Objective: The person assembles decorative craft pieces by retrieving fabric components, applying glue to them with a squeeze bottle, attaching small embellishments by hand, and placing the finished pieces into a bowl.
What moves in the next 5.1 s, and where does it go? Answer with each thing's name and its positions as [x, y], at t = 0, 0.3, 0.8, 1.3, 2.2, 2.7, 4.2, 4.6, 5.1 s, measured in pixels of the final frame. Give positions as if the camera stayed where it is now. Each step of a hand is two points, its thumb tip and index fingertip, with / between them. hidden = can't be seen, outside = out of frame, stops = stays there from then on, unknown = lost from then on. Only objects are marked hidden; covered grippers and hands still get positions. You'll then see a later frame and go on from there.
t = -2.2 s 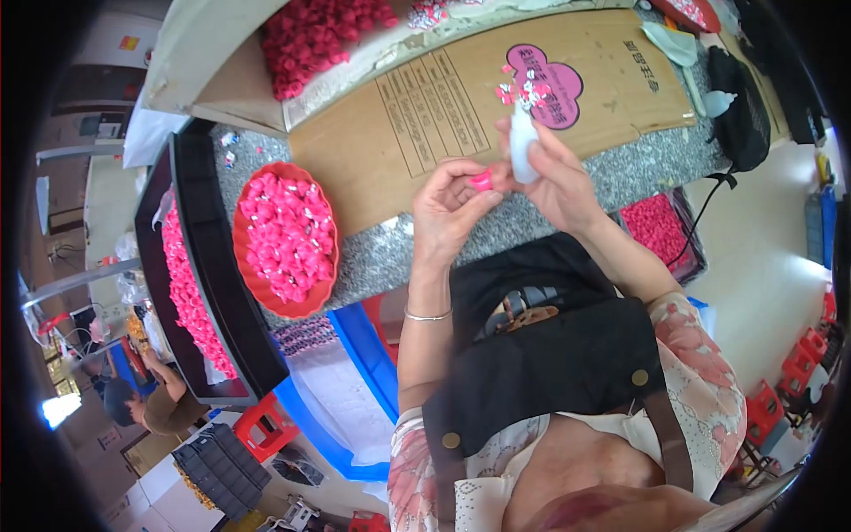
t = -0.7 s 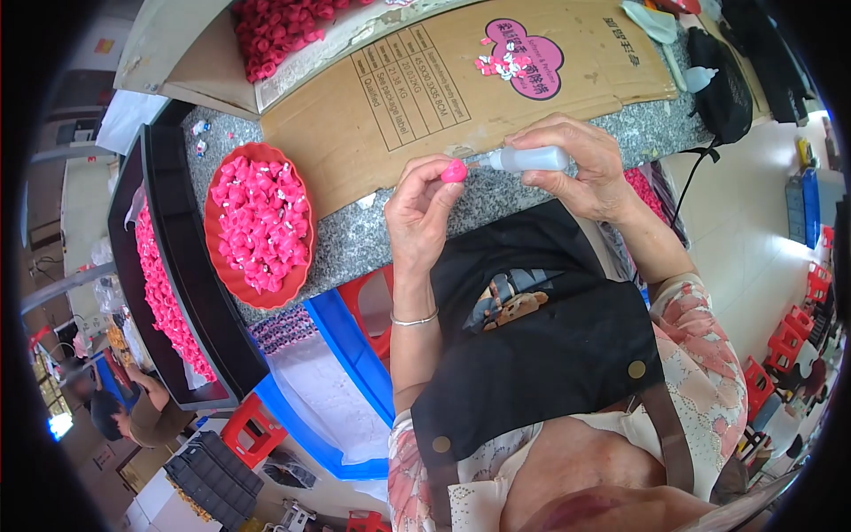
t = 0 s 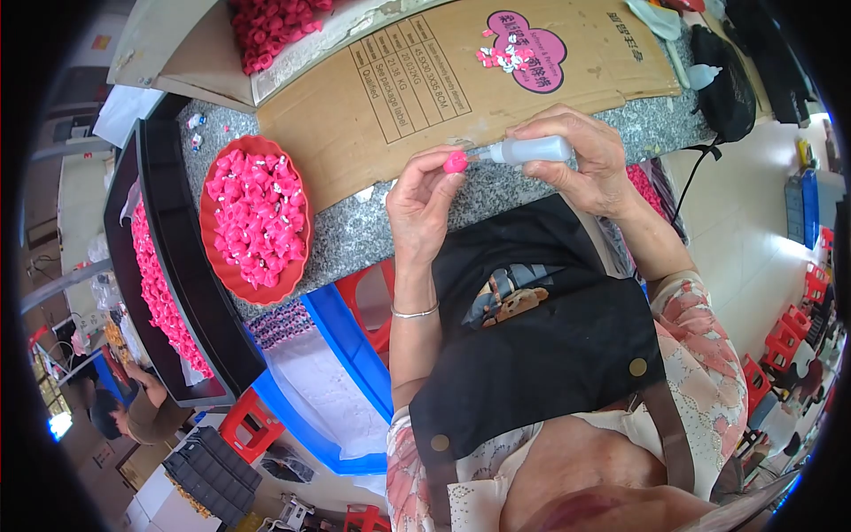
translucent glue squeeze bottle: [535, 150] [528, 151] [529, 147] [530, 140] [638, 70] stops
pink craft piece: [455, 162] [457, 164] [456, 163] [457, 160] [457, 149] [447, 152] [471, 186] [467, 173] [465, 166]
tiny white and pink embellishment: hidden hidden hidden hidden hidden hidden [482, 180] [477, 165] [474, 158]
left hand: [461, 173]/[456, 155] [462, 174]/[458, 153] [461, 174]/[456, 155] [461, 173]/[455, 152] [460, 160]/[455, 142] [451, 164]/[445, 147] [474, 195]/[472, 179] [473, 178]/[465, 169] [469, 174]/[460, 161]
right hand: [526, 171]/[522, 136] [522, 171]/[517, 137] [519, 163]/[518, 134] [524, 154]/[521, 130] [545, 70]/[543, 61] [531, 71]/[526, 63] [488, 185]/[485, 185] [485, 167]/[480, 170] [480, 164]/[475, 164]

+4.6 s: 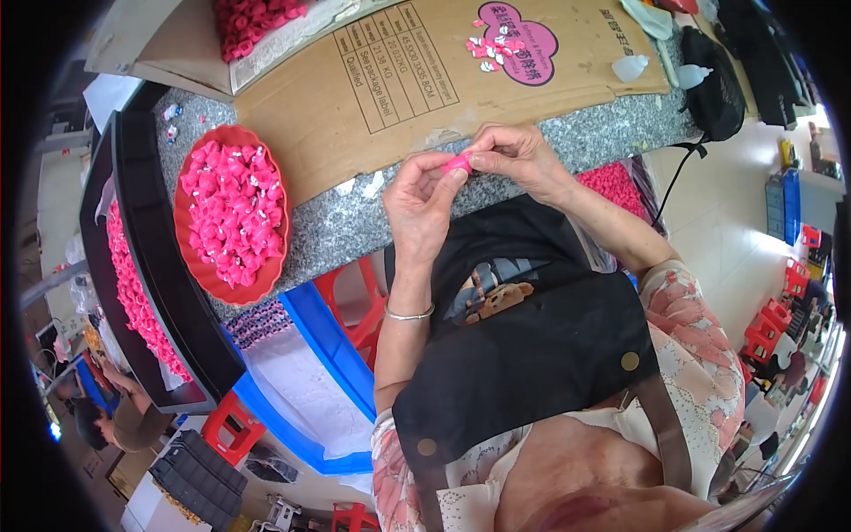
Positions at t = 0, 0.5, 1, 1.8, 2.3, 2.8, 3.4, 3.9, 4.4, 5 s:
translucent glue squeeze bottle: [629, 68] [629, 68] [629, 68] [631, 68] [651, 90] [501, 100] [559, 135] [529, 150] [526, 144] [522, 142]
pink craft piece: hidden hidden hidden hidden hidden [449, 115] [431, 145] [435, 152] stops
left hand: [461, 171]/[454, 161] [457, 166]/[448, 153] [457, 166]/[448, 155] [231, 97]/[211, 86] [251, 53]/[238, 50] [440, 123]/[440, 106] [438, 158]/[432, 140] [441, 163]/[437, 149] [445, 163]/[440, 147] [445, 158]/[439, 140]
right hand: [475, 159]/[469, 162] [469, 156]/[464, 156] [469, 157]/[463, 157] [618, 69]/[637, 56] [631, 89]/[635, 69] [503, 107]/[473, 69] [550, 154]/[554, 115] [519, 168]/[520, 135] [519, 162]/[518, 130] [516, 160]/[515, 128]

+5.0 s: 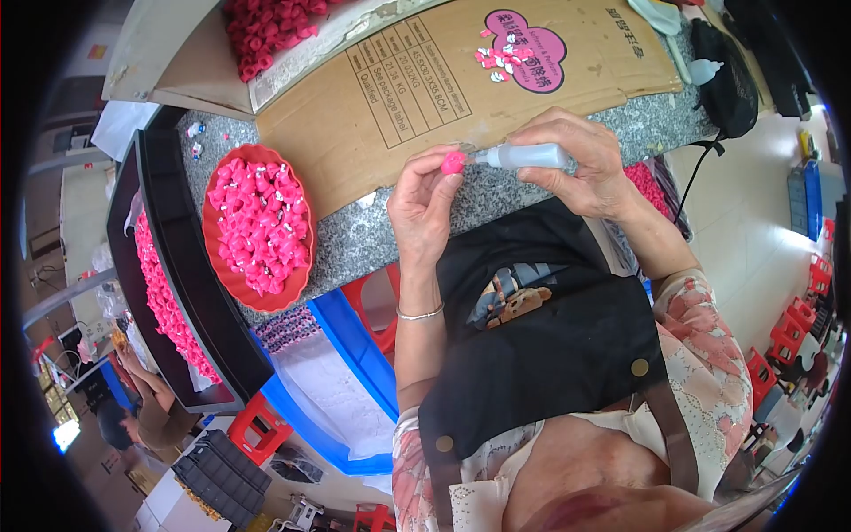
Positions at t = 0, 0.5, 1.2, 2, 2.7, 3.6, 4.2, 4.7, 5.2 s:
translucent glue squeeze bottle: [528, 156] [525, 155] [547, 133] [627, 82] stops
pink craft piece: [452, 162] [456, 162] [452, 158] [452, 150] [449, 160] [462, 175] [463, 173] [465, 179] [467, 189]
left hand: [457, 172]/[451, 155] [459, 174]/[455, 156] [456, 171]/[450, 153] [454, 164]/[448, 148] [452, 174]/[445, 157] [467, 185]/[462, 167] [472, 175]/[468, 163] [470, 188]/[469, 170] [470, 199]/[466, 179]
right hand: [522, 173]/[519, 143] [519, 172]/[515, 143] [543, 147]/[540, 112] [578, 92]/[580, 82] [513, 88]/[505, 78] [485, 169]/[468, 162] [493, 174]/[475, 163] [484, 170]/[471, 162] [486, 185]/[475, 181]

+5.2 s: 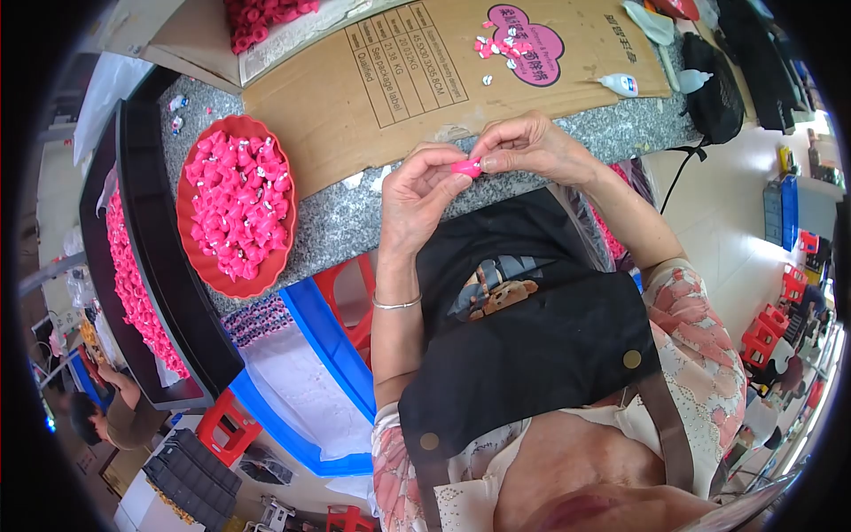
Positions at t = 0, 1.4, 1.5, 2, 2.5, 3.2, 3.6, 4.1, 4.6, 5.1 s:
translucent glue squeeze bottle: [620, 84] [620, 84] [620, 84] [620, 84] [620, 84] [641, 74] [618, 90] [541, 91] [582, 125] [546, 146]
pink craft piece: [465, 169] [477, 154] [477, 154] [477, 149] [474, 146] hidden hidden hidden hidden hidden
pink craft piece: hidden hidden hidden hidden hidden hidden hidden [420, 60] [440, 147] [447, 150]
tiny white and pink embellishment: [476, 165] [488, 151] [488, 150] [487, 147] [482, 141] hidden hidden hidden hidden hidden
left hand: [467, 180]/[465, 159] [482, 163]/[475, 146] [482, 162]/[474, 144] [481, 159]/[473, 143] [472, 154]/[465, 139] [242, 153]/[214, 140] [272, 31]/[248, 28] [430, 65]/[415, 50] [451, 160]/[442, 139] [452, 162]/[447, 143]
right hand: [486, 166]/[473, 163] [493, 157]/[489, 151] [494, 155]/[489, 149] [492, 151]/[490, 143] [497, 139]/[485, 130] [643, 77]/[645, 66] [624, 89]/[614, 68] [556, 91]/[516, 60] [577, 148]/[584, 108] [542, 165]/[543, 128]

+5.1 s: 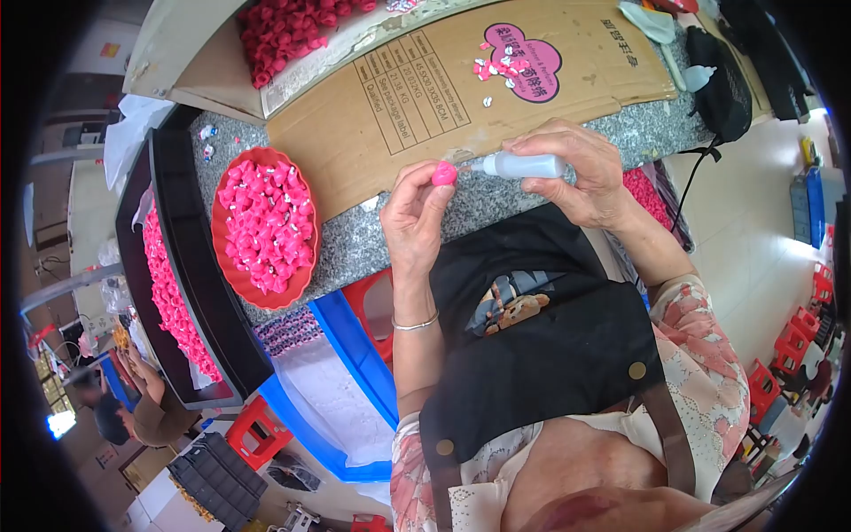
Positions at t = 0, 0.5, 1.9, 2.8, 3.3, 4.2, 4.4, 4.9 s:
translucent glue squeeze bottle: [524, 166] [525, 162] [518, 159] [629, 67] stops
pink craft piece: [444, 174] [450, 174] [450, 175] [442, 170] [437, 168] [473, 186] [472, 188] [461, 184]
tiny white and pink embellishment: [487, 101] [487, 101] [487, 101] [487, 101] [485, 125] [479, 179] [481, 180] [471, 181]
right hand: [523, 185]/[519, 149] [521, 181]/[519, 148] [517, 177]/[511, 146] [621, 70]/[631, 60] [490, 101]/[487, 93] [484, 177]/[478, 176] [484, 181]/[480, 177] [474, 186]/[472, 182]

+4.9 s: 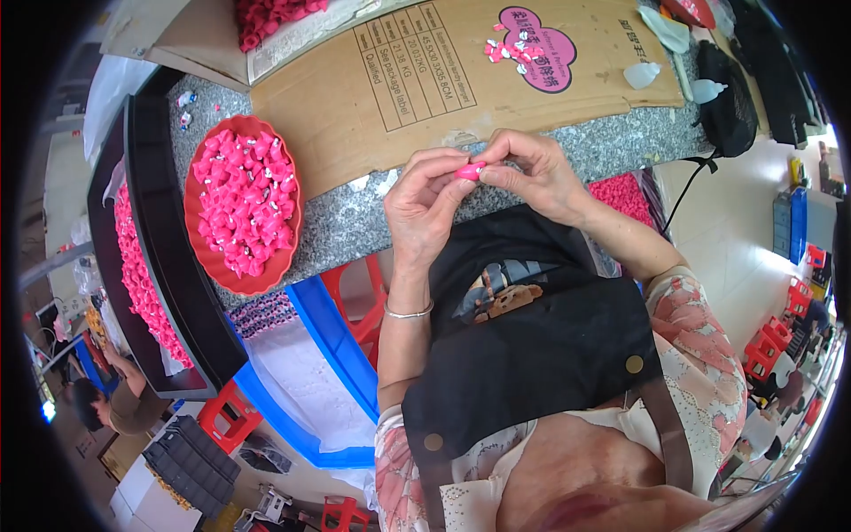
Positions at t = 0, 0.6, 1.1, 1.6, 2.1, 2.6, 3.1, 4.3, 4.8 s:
translucent glue squeeze bottle: [641, 74] [641, 74] [641, 74] [641, 74] [641, 74] [656, 72] [642, 108] [553, 147] [546, 146]
pink craft piece: [469, 172] [465, 159] [465, 158] [468, 157] [394, 143] hidden hidden hidden hidden
pink craft piece: hidden hidden hidden hidden hidden hidden [302, 4] [463, 153] [462, 152]
tiny white and pink embellishment: [479, 169] [473, 154] [475, 153] [476, 151] [396, 135] hidden hidden hidden hidden
left hand: [470, 180]/[465, 161] [468, 169]/[458, 153] [470, 169]/[460, 150] [472, 166]/[462, 148] [390, 151]/[381, 135] [258, 39]/[250, 24] outside [469, 166]/[464, 150] [470, 164]/[463, 148]
right hand: [484, 175]/[481, 170] [478, 160]/[476, 156] [481, 158]/[477, 156] [483, 155]/[476, 153] [642, 113]/[669, 107] [640, 76]/[644, 65] [634, 119]/[630, 89] [537, 164]/[541, 129] [534, 164]/[536, 130]

